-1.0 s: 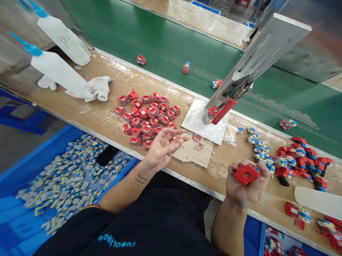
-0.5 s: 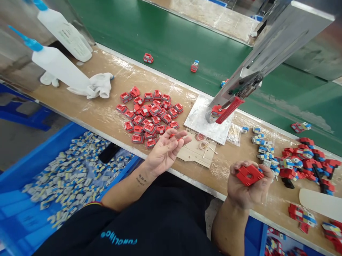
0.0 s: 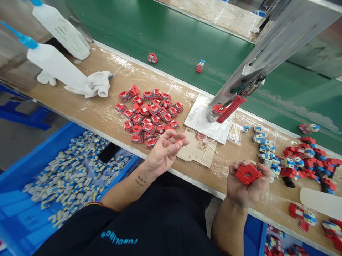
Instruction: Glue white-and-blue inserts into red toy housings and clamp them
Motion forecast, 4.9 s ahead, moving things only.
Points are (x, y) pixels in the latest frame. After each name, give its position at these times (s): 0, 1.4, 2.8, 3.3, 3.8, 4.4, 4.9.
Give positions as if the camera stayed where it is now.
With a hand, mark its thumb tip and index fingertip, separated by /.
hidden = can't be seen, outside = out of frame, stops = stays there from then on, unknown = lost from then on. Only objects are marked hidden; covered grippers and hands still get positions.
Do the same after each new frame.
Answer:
red toy housing: (248, 174) (184, 147) (188, 159) (187, 158) (175, 145) (194, 65) (201, 65)
red toy housing: (153, 58) (153, 58) (153, 58) (153, 58) (153, 58) (153, 58) (218, 69)
thin glue swab: hidden (204, 145) (199, 155) (197, 155) (252, 154) (240, 152) (241, 149)
left hand: (183, 146)/(174, 135) (184, 143)/(187, 141) (198, 171)/(195, 157) (196, 173)/(197, 154) (184, 157)/(181, 140) (198, 74)/(197, 64) (203, 76)/(201, 69)
right hand: (260, 176)/(256, 167) (206, 145)/(203, 145) (208, 157)/(207, 156) (203, 157)/(204, 155) (256, 155)/(258, 157) (248, 153)/(245, 154) (249, 151)/(245, 151)

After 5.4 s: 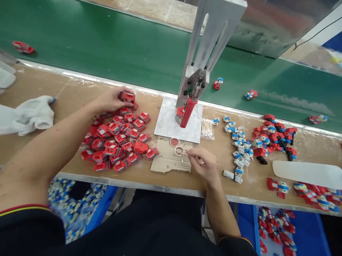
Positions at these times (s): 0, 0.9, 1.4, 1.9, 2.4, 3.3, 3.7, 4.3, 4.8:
red toy housing: (160, 93) (168, 157) (167, 158) (163, 157) (164, 157) stops
red toy housing: (151, 88) (132, 105) stops
thin glue swab: (185, 151) (183, 156) (179, 158) (198, 153) (188, 157) (176, 163) (181, 158) (175, 162) (180, 162)
right hand: (189, 155)/(186, 156) (186, 154)/(186, 154) (179, 157)/(178, 157) (195, 152)/(194, 153) (190, 153)/(186, 156) (177, 160)/(172, 163) (182, 154)/(178, 159) (176, 159)/(168, 162) (183, 160)/(176, 161)

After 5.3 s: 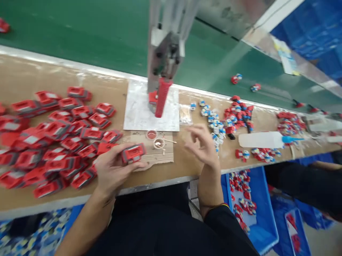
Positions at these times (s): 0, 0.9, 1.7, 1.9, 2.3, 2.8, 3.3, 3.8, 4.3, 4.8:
red toy housing: (133, 154) (141, 166) (159, 171) (158, 180) (153, 188) (151, 171) (105, 164) (77, 162) (97, 124) (100, 115)
red toy housing with insert: (153, 97) (153, 97) (153, 97) (153, 97) (153, 97) (153, 97) (153, 97) (153, 97) (183, 105) (208, 66)
white-and-blue insert: hidden (208, 124) (177, 176) (168, 188) (163, 194) (152, 185) (100, 180) (77, 176) hidden hidden
left hand: (148, 159)/(136, 143) (152, 173)/(140, 155) (162, 181)/(160, 157) (162, 190)/(167, 164) (166, 200)/(174, 183) (155, 192)/(144, 165) (102, 190)/(103, 154) (70, 193)/(57, 160) (113, 128)/(97, 122) (118, 123)/(109, 108)
right hand: (187, 141)/(186, 131) (202, 129)/(203, 121) (170, 189)/(176, 168) (164, 198)/(159, 185) (162, 201)/(152, 196) (143, 205)/(152, 163) (166, 156)/(169, 129) unknown

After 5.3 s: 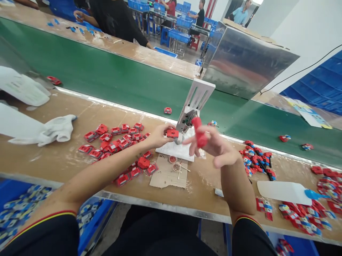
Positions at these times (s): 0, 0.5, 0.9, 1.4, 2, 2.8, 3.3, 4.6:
red toy housing: (172, 133) (180, 133) (183, 133) (179, 133) stops
red clamp lever: (199, 132) (212, 100) (211, 107) (210, 112) (207, 81) (207, 81) (207, 81) hidden
left hand: (174, 140)/(176, 130) (182, 140)/(184, 131) (184, 139)/(187, 134) (181, 140)/(186, 132) (181, 139)/(186, 130) (180, 138)/(186, 130) (182, 137)/(186, 129) (180, 138)/(182, 131)
right hand: (206, 159)/(188, 126) (220, 128)/(205, 88) (217, 133)/(202, 95) (203, 146)/(205, 94) (186, 143)/(187, 136) (176, 142)/(176, 133) (177, 142)/(177, 133) unknown

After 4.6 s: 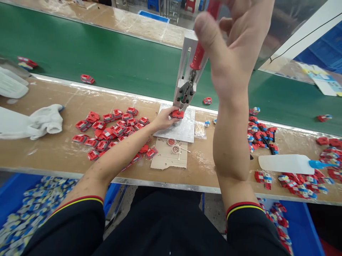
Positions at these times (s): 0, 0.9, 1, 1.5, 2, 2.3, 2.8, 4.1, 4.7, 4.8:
red toy housing: (207, 101) (207, 101) (207, 101) (221, 102) (155, 180) (127, 172) (125, 158) hidden (98, 103) (101, 121)
red toy housing: (88, 79) (88, 79) (88, 79) (88, 79) (88, 79) (88, 79) (88, 79) (128, 77) hidden hidden
left hand: (178, 120)/(180, 112) (177, 121)/(180, 116) (176, 122)/(180, 116) (155, 123)/(156, 112) (167, 178)/(174, 176) (146, 162)/(154, 164) (149, 167)/(150, 158) (133, 90)/(133, 74) (123, 99)/(111, 89) (126, 115)/(111, 102)

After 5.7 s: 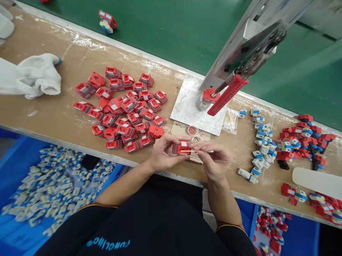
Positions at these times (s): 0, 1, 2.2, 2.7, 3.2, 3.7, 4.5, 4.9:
red toy housing: (182, 148) (180, 148) (179, 148) (180, 148) (180, 148) (179, 147) (180, 146) (201, 165)
white-and-blue insert: hidden hidden hidden hidden hidden hidden (265, 143) (240, 172)
thin glue swab: (193, 151) (192, 150) (195, 147) (190, 153) (190, 153) (206, 142) (212, 145) (212, 145)
left hand: (191, 161)/(179, 145) (190, 160)/(180, 145) (190, 154)/(184, 145) (189, 155)/(184, 146) (190, 155)/(184, 147) (188, 156)/(179, 144) (184, 154)/(176, 142) (205, 176)/(202, 159)
right hand: (197, 152)/(196, 152) (199, 153)/(197, 155) (200, 148)/(198, 151) (194, 156)/(192, 156) (194, 154)/(192, 156) (207, 145)/(205, 145) (258, 143)/(257, 141) (253, 184)/(239, 170)

